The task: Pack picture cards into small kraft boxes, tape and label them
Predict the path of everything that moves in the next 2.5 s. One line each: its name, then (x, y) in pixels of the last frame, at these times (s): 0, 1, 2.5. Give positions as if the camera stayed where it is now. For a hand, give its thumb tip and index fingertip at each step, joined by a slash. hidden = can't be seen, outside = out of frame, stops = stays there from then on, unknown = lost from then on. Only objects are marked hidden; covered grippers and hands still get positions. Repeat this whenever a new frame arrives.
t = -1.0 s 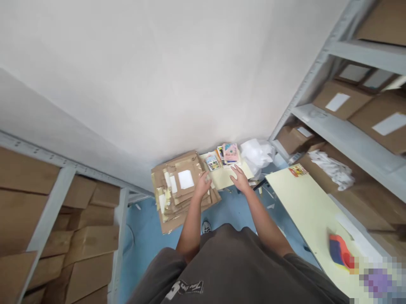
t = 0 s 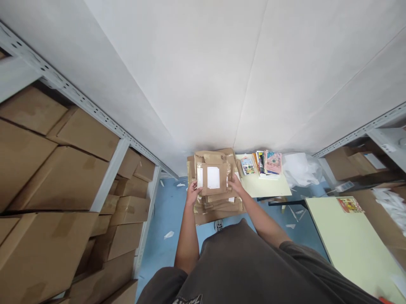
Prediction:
small kraft box: (213, 176) (387, 214) (404, 218)
left hand: (202, 187)/(199, 182) (334, 198)/(328, 186) unknown
right hand: (228, 182)/(229, 170) (389, 243)/(389, 233) (404, 247)/(405, 242)

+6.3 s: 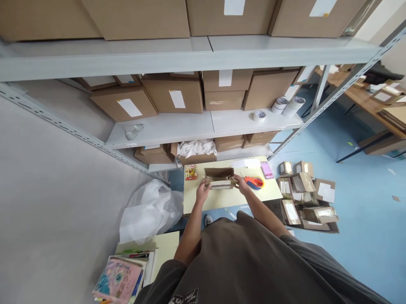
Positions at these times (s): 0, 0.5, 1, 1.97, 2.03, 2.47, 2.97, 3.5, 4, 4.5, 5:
small kraft box: (220, 178) (220, 180) (220, 178) (221, 181) (221, 180) (223, 178) (225, 181) stops
orange and blue tape dispenser: (254, 182) (254, 182) (254, 182) (254, 182) (254, 182) (254, 182) (253, 179) (241, 175) (235, 182) stops
left hand: (212, 184)/(209, 182) (210, 184)/(208, 180) (209, 181)/(205, 167) (213, 179)/(207, 175) (213, 179)/(207, 175) (213, 177)/(207, 173) (216, 178)/(209, 174) (218, 179)/(212, 175) (215, 181)/(213, 179) (222, 175)/(220, 176) (216, 177)/(216, 176)
right hand: (234, 176)/(232, 175) (235, 174)/(234, 177) (230, 182)/(233, 174) (233, 185)/(233, 176) (234, 184)/(234, 174) (256, 177)/(258, 167) (249, 185)/(249, 181) (242, 179)/(242, 178) (235, 183)/(236, 182) (235, 185)/(236, 183) (234, 183)/(239, 182)

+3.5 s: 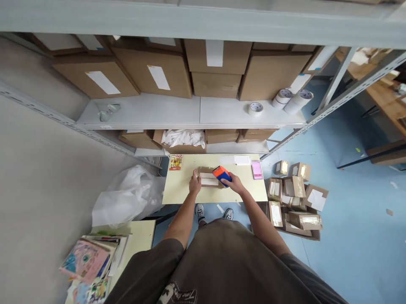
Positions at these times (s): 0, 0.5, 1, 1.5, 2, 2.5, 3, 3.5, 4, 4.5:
orange and blue tape dispenser: (223, 176) (214, 182) (215, 183) (215, 182) (217, 183) (215, 179) (216, 178) (216, 179) (230, 179) (251, 184)
left hand: (200, 175)/(195, 169) (196, 177)/(195, 174) (202, 173)/(201, 173) (196, 174)/(196, 173) (181, 176)/(182, 175) (186, 176)/(186, 175) (199, 177)/(197, 175) (204, 187)/(207, 169) stops
right hand: (223, 180)/(224, 178) (214, 184)/(217, 182) (214, 186)/(217, 183) (213, 183)/(220, 183) (214, 184)/(221, 183) (212, 180)/(220, 181) (214, 179)/(221, 181) (213, 180)/(219, 180) (225, 181)/(232, 179) (245, 186)/(253, 184)

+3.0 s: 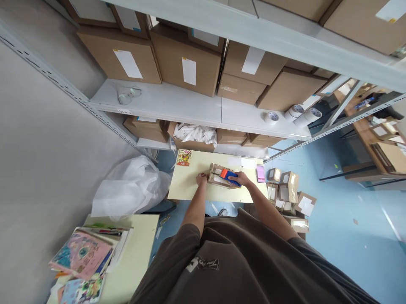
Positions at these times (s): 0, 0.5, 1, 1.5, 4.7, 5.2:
orange and blue tape dispenser: (230, 177) (229, 177) (241, 179) (258, 185) (251, 191) (251, 191)
left hand: (209, 174)/(205, 172) (214, 185)/(217, 167) (212, 185)/(216, 167) (213, 186)/(216, 167) (210, 172)/(209, 162) (215, 178)/(214, 170)
right hand: (227, 178)/(232, 180) (226, 179)/(231, 179) (236, 181)/(241, 180) (254, 187)/(259, 186) (237, 179)/(238, 171) (229, 177)/(229, 173)

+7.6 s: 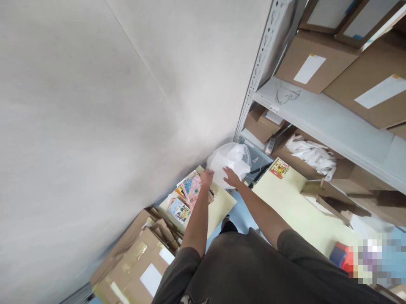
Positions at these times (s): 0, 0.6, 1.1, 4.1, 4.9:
colorful picture card pack: (279, 168) (279, 168) hidden (281, 201) (279, 196)
white foam wrapping sheet: (217, 167) (236, 177) (307, 203) (299, 216) (293, 208)
left hand: (214, 171)/(212, 171) (242, 176)/(241, 173) (292, 193)/(285, 182) (275, 203)/(273, 198) (273, 198)/(272, 196)
right hand: (222, 178)/(222, 168) (233, 182)/(234, 172) (340, 222)/(322, 211) unknown

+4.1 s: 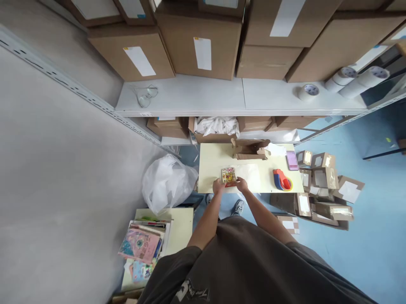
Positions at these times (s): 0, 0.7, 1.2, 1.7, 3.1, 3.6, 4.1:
colorful picture card pack: (229, 176) (224, 174) (233, 174) (237, 174) (241, 174) (216, 166) (205, 155)
white foam wrapping sheet: (245, 177) (237, 175) (238, 174) (235, 174) (240, 174) (216, 165) (205, 154)
left hand: (224, 183)/(222, 179) (220, 180)/(220, 179) (240, 185)/(241, 182) (234, 187)/(237, 184) (239, 179)/(238, 175) unknown

